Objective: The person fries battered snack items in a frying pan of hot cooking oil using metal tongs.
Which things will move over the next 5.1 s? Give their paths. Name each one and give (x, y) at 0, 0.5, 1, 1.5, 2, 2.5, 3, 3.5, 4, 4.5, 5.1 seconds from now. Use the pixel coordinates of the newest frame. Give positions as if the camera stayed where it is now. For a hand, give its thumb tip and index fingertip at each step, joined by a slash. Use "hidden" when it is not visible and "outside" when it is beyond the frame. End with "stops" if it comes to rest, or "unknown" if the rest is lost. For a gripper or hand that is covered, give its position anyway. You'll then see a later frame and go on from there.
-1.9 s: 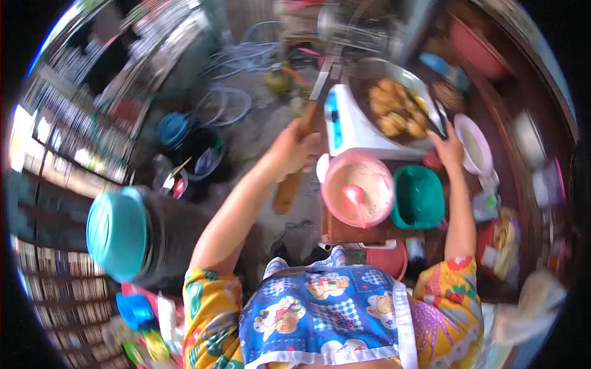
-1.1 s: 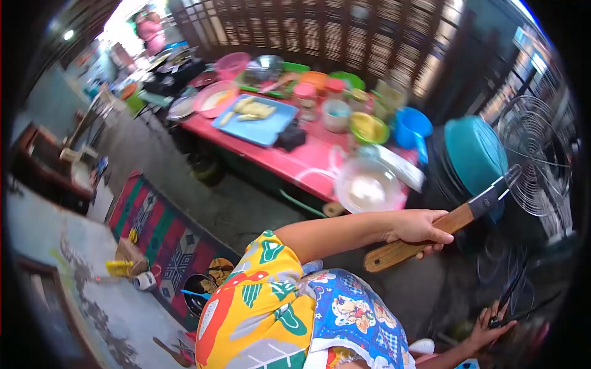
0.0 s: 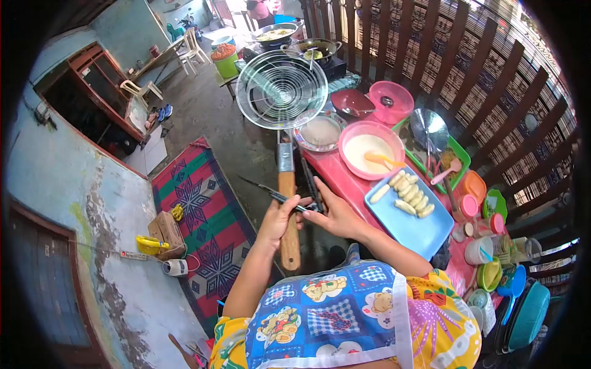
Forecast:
wire skimmer with wooden handle: (284, 145) (214, 90) (221, 76) (219, 81) (221, 84) (224, 75) (224, 68) (226, 68) (230, 67) stops
black tongs: (294, 195) (218, 121) (214, 102) (215, 103) (217, 106) (220, 98) (220, 94) (222, 92) (226, 91) stops
long metal spatula: (311, 61) (311, 61) (311, 61) (311, 61) (311, 61) (313, 56) (302, 44) (306, 41) (308, 43) (309, 48) (313, 38)
fried egg: (314, 54) (314, 54) (314, 54) (314, 54) (314, 54) (314, 54) (301, 50) (302, 47) (300, 46) (298, 45) (294, 40)
left hand: (296, 196)/(296, 191) (214, 123)/(220, 119) (211, 104)/(218, 103) (211, 105)/(218, 106) (215, 107)/(221, 109) (217, 100)/(223, 100) (217, 94)/(223, 94) (220, 93)/(226, 93) stops
right hand: (306, 215)/(318, 179) (312, 70)/(317, 74) (284, 66)/(289, 68) (278, 83)/(282, 82) (274, 82)/(278, 81) (316, 67)/(321, 63) (320, 39)/(315, 40) (326, 31)/(322, 34) (315, 28)/(316, 30) (324, 53)/(325, 53) (331, 44)/(330, 43)

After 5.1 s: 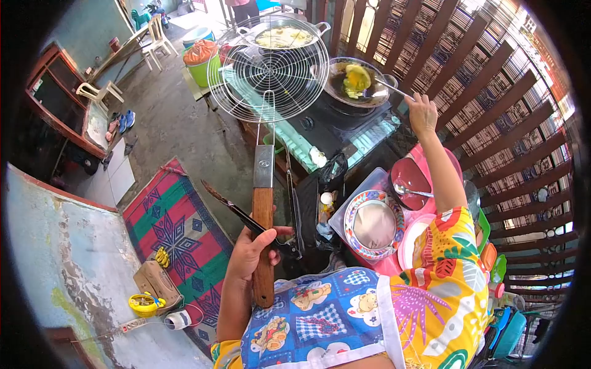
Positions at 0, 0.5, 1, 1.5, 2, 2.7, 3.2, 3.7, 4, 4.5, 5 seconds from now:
wire skimmer with wooden handle: (270, 147) (274, 147) (273, 146) (305, 145) (364, 140) (433, 182) (409, 151) (433, 176) (445, 211) (438, 202) (443, 192)
black tongs: (273, 213) (275, 212) (273, 216) (295, 210) (345, 202) (470, 228) (443, 194) (482, 234) (487, 266) (486, 252) (372, 154)
red-handled metal tongs: hidden hidden hidden hidden hidden hidden (447, 209) (475, 241) (485, 261) (483, 246) (371, 140)
long metal spatula: (388, 87) (379, 92) (381, 92) (378, 106) (350, 82) (308, 54) stops
fried egg: (356, 79) (292, 45) stops
right hand: (412, 105)/(409, 100) (407, 108)/(404, 107) (398, 110)/(395, 101) (392, 124)/(390, 112) (360, 214)/(364, 202) (470, 245)/(469, 242) (450, 206)/(452, 211) (479, 251)/(477, 249) (481, 279)/(482, 274) (478, 268)/(479, 263) (377, 177)/(378, 171)

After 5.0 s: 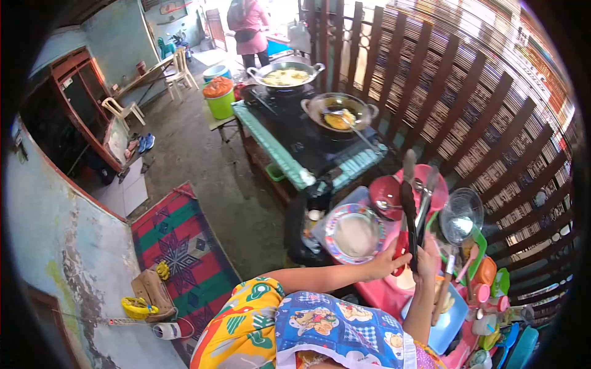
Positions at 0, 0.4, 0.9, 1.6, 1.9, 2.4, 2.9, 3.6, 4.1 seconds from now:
black tongs: (412, 226) (250, 184) (267, 120) (285, 64) (282, 72) (288, 75) stops
red-handled metal tongs: (412, 217) (237, 176) (179, 126) (196, 82) (213, 69) (234, 67) (256, 67) stops
left hand: (409, 257)/(408, 234) (236, 197)/(243, 188) (178, 142)/(181, 132) (187, 89)/(195, 89) (202, 78)/(206, 77) (221, 74)/(225, 67) (247, 72)/(253, 63) (252, 68)/(257, 63) (247, 67)/(253, 62)
right hand: (414, 242)/(415, 237) (255, 193)/(256, 196) (267, 124)/(271, 120) (280, 68)/(292, 83) (280, 77)/(291, 70) (291, 79)/(293, 75) (291, 77)/(293, 72) stops

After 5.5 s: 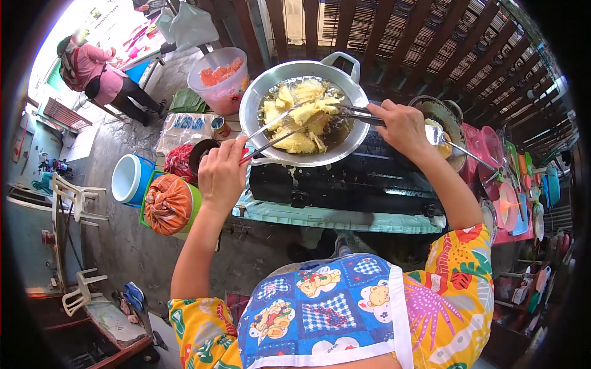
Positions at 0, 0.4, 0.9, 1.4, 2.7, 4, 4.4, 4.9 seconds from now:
black tongs: (356, 113) (357, 117) (359, 117) (353, 112) (368, 100) (377, 119) (383, 116) (361, 123)
red-handled metal tongs: (270, 137) (271, 137) (269, 138) (265, 140) (256, 136) (230, 173) (238, 187) (304, 250)
battered fritter: (316, 110) (316, 111) (318, 111) (312, 112) (349, 95) (348, 113) (342, 126) (338, 128)
left hand: (244, 161)/(244, 138) (245, 162)/(246, 144) (244, 162)/(244, 146) (239, 167)/(239, 152) (228, 164)/(228, 146) (213, 207)/(235, 196) (271, 237)/(259, 192) outside/(300, 270)
right hand: (379, 127)/(374, 110) (378, 132)/(374, 115) (379, 134)/(374, 110) (373, 124)/(366, 106) (383, 110)/(387, 104) (398, 123)/(403, 126) (401, 132)/(406, 113) (364, 145)/(359, 121)

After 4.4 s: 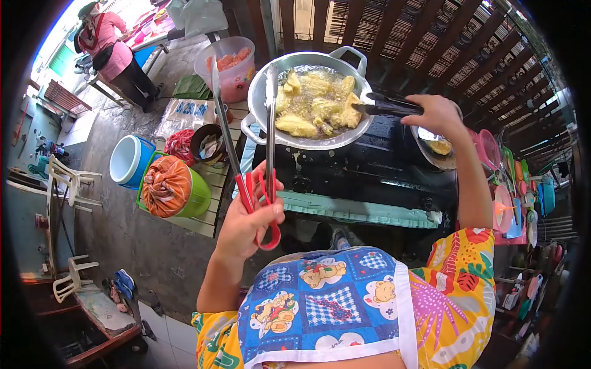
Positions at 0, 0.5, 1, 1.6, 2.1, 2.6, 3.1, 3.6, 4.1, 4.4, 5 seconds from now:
black tongs: (388, 106) (367, 112) (347, 118) (337, 97) (350, 104) (359, 90) (338, 80) (342, 70) (343, 70) (343, 75) (351, 81)
red-handled metal tongs: (249, 157) (319, 211) (378, 224) (390, 227) (382, 228) (232, 173) (211, 165) (253, 121) (287, 119) (300, 107) (309, 103)
battered fritter: (316, 84) (316, 84) (316, 84) (316, 84) (316, 84) (316, 84) (316, 84) (313, 77) (313, 74) (314, 75) (324, 73)
left hand: (279, 208)/(268, 165) (318, 361)/(313, 233) outside/(344, 260) outside/(361, 276) outside/(354, 276) (272, 288)/(244, 181) (258, 235)/(219, 170) (264, 186)/(239, 137) (277, 154)/(261, 141) (299, 139)/(281, 131) (301, 132)/(294, 125)
right hand: (404, 122)/(409, 105) (368, 133)/(365, 110) (363, 132)/(365, 103) (354, 111)/(359, 92) (373, 111)/(367, 92) (379, 107)/(374, 82) (358, 92)/(350, 72) (360, 80)/(360, 66) (357, 82)/(360, 67) (355, 88)/(360, 74) (361, 96)/(369, 84)

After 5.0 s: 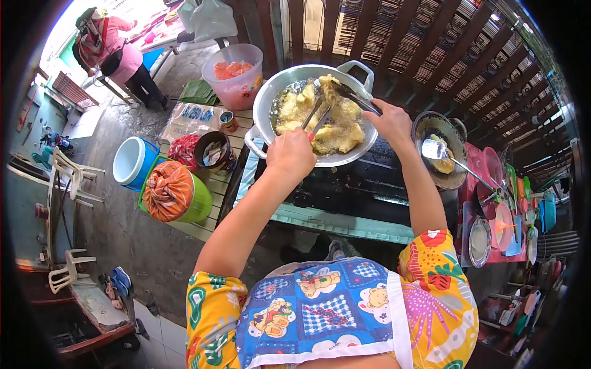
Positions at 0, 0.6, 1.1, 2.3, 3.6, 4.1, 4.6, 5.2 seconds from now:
black tongs: (356, 98) (360, 96) (367, 94) (347, 97) (365, 106) (378, 105) (334, 104) (335, 94)
red-handled metal tongs: (313, 120) (312, 115) (305, 116) (292, 132) (300, 93) (282, 98) (255, 119) (255, 140)
battered fritter: (330, 89) (334, 86) (340, 86) (338, 89) (320, 103) stops
left hand: (304, 149)/(298, 142) (301, 143)/(294, 134) (294, 143)/(288, 138) (282, 166)/(268, 148) (287, 114)/(276, 105) (267, 126)/(258, 116) (241, 156)/(223, 134) (246, 176)/(225, 150)
right hand: (366, 114)/(374, 102) (371, 112)/(378, 101) (377, 110)/(382, 102) (360, 107)/(366, 99) (387, 120)/(387, 111) (399, 116)/(399, 104) (354, 115)/(349, 97) (358, 98)/(355, 89)

